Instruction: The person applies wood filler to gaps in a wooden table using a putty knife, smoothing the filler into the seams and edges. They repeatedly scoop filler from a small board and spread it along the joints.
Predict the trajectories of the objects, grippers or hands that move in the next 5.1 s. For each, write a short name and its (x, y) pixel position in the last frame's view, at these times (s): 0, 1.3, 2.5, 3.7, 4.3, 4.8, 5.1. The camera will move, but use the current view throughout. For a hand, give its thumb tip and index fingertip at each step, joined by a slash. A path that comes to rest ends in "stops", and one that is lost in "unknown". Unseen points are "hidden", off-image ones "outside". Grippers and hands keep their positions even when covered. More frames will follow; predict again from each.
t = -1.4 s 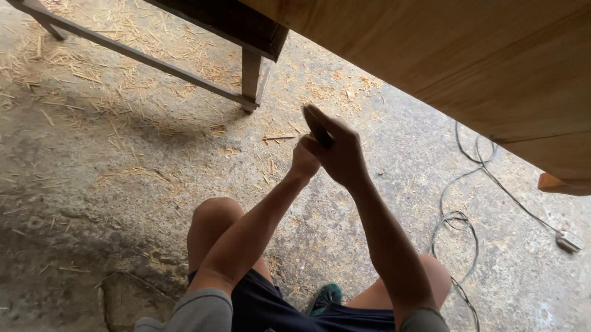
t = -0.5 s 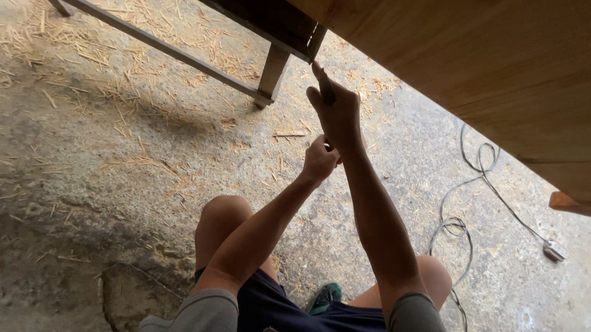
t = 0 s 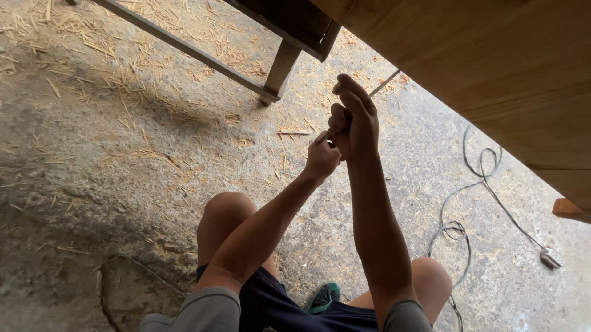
dark pointed putty knife: (369, 96) (317, 103) (380, 146) (415, 204) (417, 206) (419, 214) (419, 215)
small wooden board with filler: hidden (353, 134) (345, 139) stops
left hand: (344, 144)/(341, 137) (349, 144)/(344, 144) (349, 146)/(339, 143) (334, 145)/(328, 142) stops
right hand: (343, 92)/(341, 75) (289, 85)/(313, 43) (355, 148)/(355, 142) (406, 192)/(396, 192) (401, 198)/(406, 197) (409, 204)/(409, 196) (413, 205)/(409, 196)

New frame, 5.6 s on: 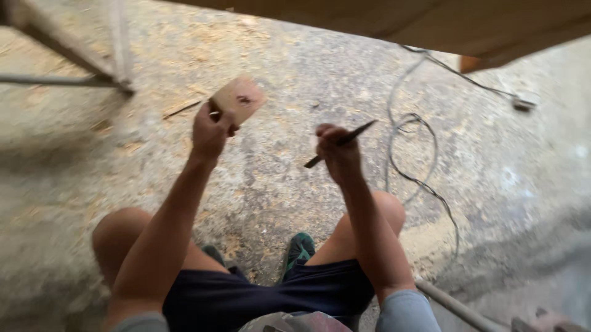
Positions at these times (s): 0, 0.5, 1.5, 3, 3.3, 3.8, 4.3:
dark pointed putty knife: (343, 142) (336, 131) (326, 125) (312, 124) (294, 128) (289, 123) (369, 83)
small wooden board with filler: (237, 100) (233, 101) (233, 102) (241, 91) (251, 94) (258, 102) (252, 100)
left hand: (230, 110)/(227, 105) (226, 111)/(221, 107) (224, 110)/(219, 107) (231, 106)/(227, 99) (240, 110)/(236, 101) (246, 116)/(243, 107) (241, 112)/(239, 106)
right hand: (322, 140)/(325, 135) (307, 132)/(308, 130) (309, 125)/(307, 134) (299, 133)/(310, 125) (297, 134)/(296, 120) (294, 130)/(291, 123) (365, 92)/(366, 89)

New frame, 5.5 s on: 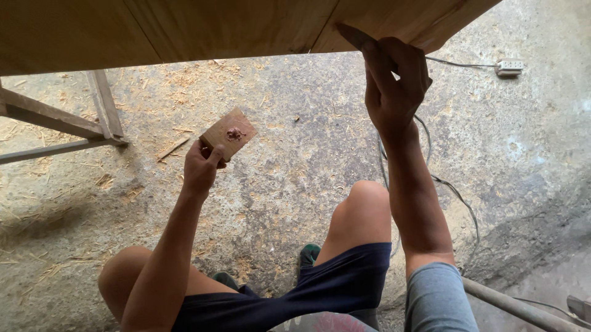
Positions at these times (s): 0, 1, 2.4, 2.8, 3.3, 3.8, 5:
dark pointed putty knife: (377, 52) (389, 57) (373, 45) (367, 52) (317, 124) (285, 155) (294, 149)
right hand: (367, 52)/(366, 45) (378, 59)/(373, 51) (373, 48)/(368, 41) (373, 50)/(368, 44) (313, 131)/(311, 126) (277, 158)/(279, 159) (284, 148)/(285, 143)

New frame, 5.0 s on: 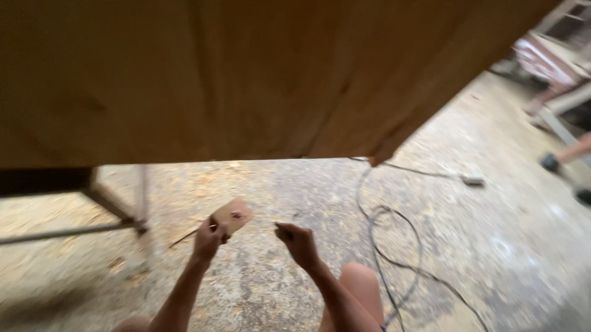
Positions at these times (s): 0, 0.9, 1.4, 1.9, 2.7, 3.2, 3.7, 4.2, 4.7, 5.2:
dark pointed putty knife: (286, 231) (291, 222) (283, 70) (284, 67) (288, 64) (296, 53) (286, 50) (281, 78) (298, 75) (294, 45)
small wooden board with filler: (231, 217) (232, 211) (236, 207) (238, 206) (241, 210) (242, 211) stops
right hand: (277, 231)/(278, 226) (291, 225)/(291, 218) (289, 87)/(282, 74) (276, 74)/(272, 61) (277, 62)/(266, 54) (277, 53)/(268, 45) (285, 56)/(269, 44) (275, 78)/(268, 73) (282, 70)/(275, 67) (302, 59)/(277, 42)

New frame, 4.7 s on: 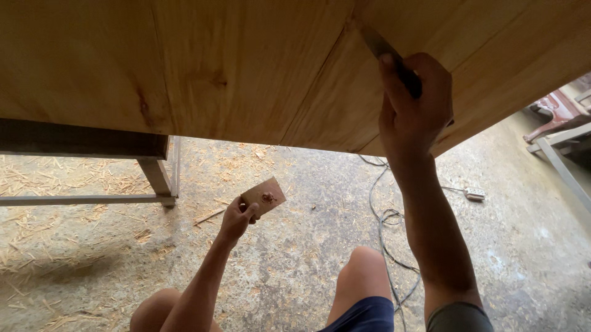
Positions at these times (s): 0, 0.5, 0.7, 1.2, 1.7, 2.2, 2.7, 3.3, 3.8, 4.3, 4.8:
dark pointed putty knife: (399, 68) (404, 38) (395, 49) (386, 68) (338, 99) (301, 122) (302, 131) (371, 149) (316, 172) (340, 133) (387, 50)
small wooden board with filler: (263, 196) (264, 197) (263, 197) (264, 197) (263, 196) (265, 202) (266, 203) (245, 206) (262, 218) (260, 228) (242, 226)
left hand: (256, 203)/(253, 200) (256, 204)/(255, 200) (256, 204)/(254, 201) (256, 204)/(254, 201) (255, 204)/(252, 200) (254, 209)/(254, 205) (256, 209)/(256, 203) (236, 214)/(233, 209) (256, 233)/(249, 226) (253, 242)/(244, 234) (233, 242)/(228, 232)
right hand: (381, 60)/(377, 56) (404, 52)/(392, 31) (395, 58)/(382, 42) (381, 72)/(369, 58) (435, 46)/(423, 31) (316, 129)/(311, 126) (314, 135)/(310, 131) (370, 146)/(377, 132) (303, 175)/(305, 138) (342, 134)/(341, 114) (395, 65)/(391, 49)

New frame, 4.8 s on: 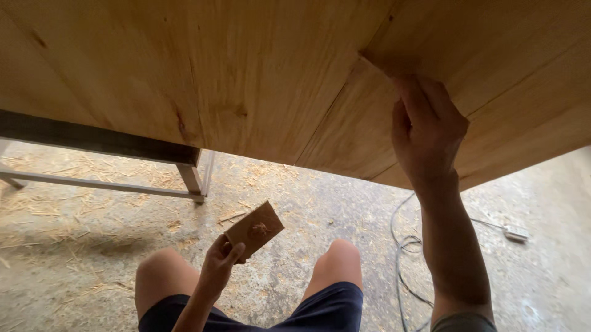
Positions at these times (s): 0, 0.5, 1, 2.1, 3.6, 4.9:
dark pointed putty knife: (395, 78) (389, 102) (292, 218) (369, 94) (369, 124) (362, 108)
small wooden board with filler: (254, 230) (258, 232) (258, 203) (256, 220) stops
left hand: (243, 243)/(241, 233) (246, 246)/(246, 235) (247, 235)/(242, 218) (249, 229)/(246, 227) (252, 231)/(248, 231) (255, 227)/(252, 228)
right hand: (405, 94)/(398, 78) (398, 117)/(390, 108) (303, 229)/(294, 217) (365, 104)/(360, 89) (363, 128)/(359, 115) (354, 112)/(352, 99)

